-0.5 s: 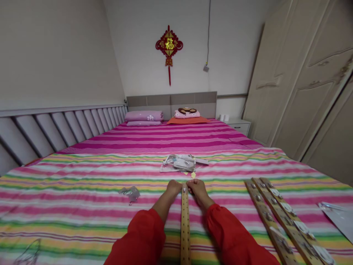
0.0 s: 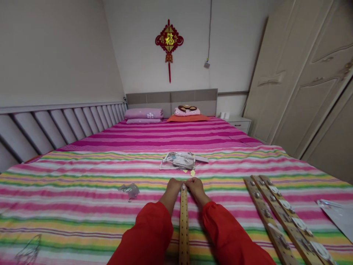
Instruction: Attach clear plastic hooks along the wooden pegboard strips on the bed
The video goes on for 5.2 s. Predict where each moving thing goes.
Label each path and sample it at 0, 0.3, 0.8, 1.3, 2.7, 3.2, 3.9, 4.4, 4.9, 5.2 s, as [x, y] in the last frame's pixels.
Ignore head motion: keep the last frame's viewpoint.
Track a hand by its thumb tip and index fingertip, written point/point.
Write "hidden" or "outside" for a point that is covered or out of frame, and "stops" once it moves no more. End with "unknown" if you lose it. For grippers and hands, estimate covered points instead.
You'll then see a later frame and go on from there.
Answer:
clear plastic adhesive hook: hidden hidden hidden [155, 248] outside outside outside [187, 245] [185, 213] [184, 205]
right hand: [185, 182]/[187, 183] [185, 183]/[187, 184] [186, 183]/[188, 184] [188, 183]/[190, 188] outside outside outside [192, 255]/outside [188, 210]/[191, 217] [186, 199]/[190, 206]

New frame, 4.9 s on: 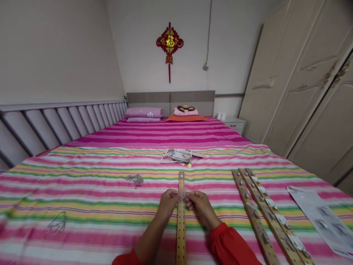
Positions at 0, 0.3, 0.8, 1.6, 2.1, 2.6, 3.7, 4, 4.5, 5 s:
clear plastic adhesive hook: [182, 196] [181, 191] stops
clear plastic adhesive hook: hidden hidden hidden hidden hidden hidden hidden hidden [138, 188] [142, 196]
left hand: [182, 194]/[179, 195] [181, 187]/[179, 189] [179, 187]/[178, 187] [180, 188]/[179, 184] [182, 188]/[181, 182] [183, 191]/[182, 184] [154, 193]/[155, 191] [137, 184]/[134, 188] [136, 190]/[135, 198] [143, 201]/[143, 206]
right hand: [185, 192]/[187, 198] [184, 185]/[187, 190] [183, 184]/[187, 188] [184, 185]/[186, 188] [183, 188]/[185, 187] [182, 190]/[184, 186] [186, 202]/[187, 198] [186, 200]/[186, 198] [187, 200]/[187, 198] [176, 195]/[177, 199]

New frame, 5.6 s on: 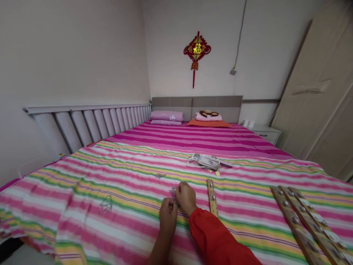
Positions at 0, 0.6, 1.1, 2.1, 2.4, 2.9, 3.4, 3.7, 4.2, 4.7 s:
clear plastic adhesive hook: [173, 197] [171, 197] [173, 196] [216, 254] [217, 264] [230, 251] [227, 239] [224, 229] [217, 213] [216, 213]
left hand: [175, 202]/[175, 205] [173, 199]/[172, 205] [171, 197]/[171, 200] [205, 252]/[206, 253] [205, 252]/[209, 260] [229, 262]/[221, 257] [223, 239]/[217, 244] [221, 226]/[216, 229] [214, 210]/[211, 212] [212, 209]/[210, 211]
right hand: [179, 187]/[178, 191] [192, 184]/[191, 188] [187, 188]/[189, 193] [225, 256]/[219, 243] outside [240, 262]/outside [237, 248]/[232, 251] [229, 227]/[229, 234] [221, 210]/[226, 218] [220, 208]/[224, 217]

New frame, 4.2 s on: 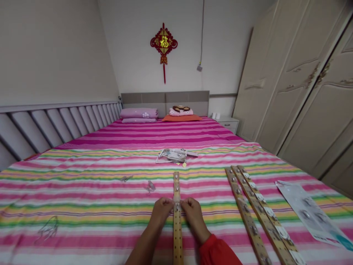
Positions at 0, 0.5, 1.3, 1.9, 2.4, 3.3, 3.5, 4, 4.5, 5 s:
clear plastic adhesive hook: hidden hidden hidden hidden hidden hidden hidden [147, 197] [147, 200] [158, 202]
clear plastic adhesive hook: [151, 187] [151, 187] [151, 187] [151, 187] [151, 187] [143, 193] [139, 195] [144, 196] [143, 199] [137, 193]
left hand: [175, 202]/[173, 205] [174, 201]/[173, 203] [176, 201]/[177, 196] [177, 205]/[176, 197] unknown
right hand: [182, 200]/[185, 206] [182, 199]/[185, 206] [182, 200]/[184, 206] [181, 201]/[185, 207] [182, 196]/[185, 208] [184, 196]/[184, 207] [185, 195]/[186, 206] [148, 202]/[148, 202] [153, 203]/[151, 207] [156, 204]/[158, 206]

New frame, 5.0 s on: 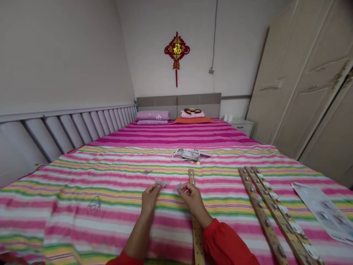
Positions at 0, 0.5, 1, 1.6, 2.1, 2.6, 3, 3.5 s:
clear plastic adhesive hook: [180, 188] [193, 199] [199, 211] [200, 217] [196, 218] [199, 219] [197, 211] [196, 208]
clear plastic adhesive hook: [160, 183] [162, 201] stops
left hand: [162, 185]/[160, 185] [161, 192]/[161, 188] [197, 215]/[191, 204] [199, 224]/[189, 203] [194, 218]/[190, 218] [199, 215]/[193, 215] [195, 207]/[193, 208] [194, 204]/[192, 206]
right hand: [179, 190]/[180, 192] [193, 202]/[193, 204] [199, 209]/[200, 209] [202, 215]/[204, 214] [201, 219]/[203, 227] [201, 213]/[204, 220] [200, 206]/[205, 212] [199, 203]/[203, 210]

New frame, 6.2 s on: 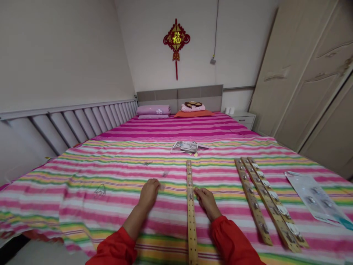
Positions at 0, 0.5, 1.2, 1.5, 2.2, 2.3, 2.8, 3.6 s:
clear plastic adhesive hook: [161, 187] [166, 189] [184, 203] [186, 208] [191, 216] [191, 219] [192, 217] [191, 210]
left hand: [159, 186]/[162, 188] [166, 191]/[165, 188] [182, 207]/[182, 200] [184, 212]/[178, 196] [189, 215]/[192, 219] [189, 217]/[189, 217] [190, 215]/[188, 216] [188, 207]/[187, 207]
right hand: [196, 186]/[199, 196] [197, 187]/[201, 196] [191, 207]/[190, 204] [197, 206]/[192, 200] [195, 211]/[194, 211] [196, 212]/[195, 215] [194, 209]/[197, 212] [193, 201]/[195, 205]

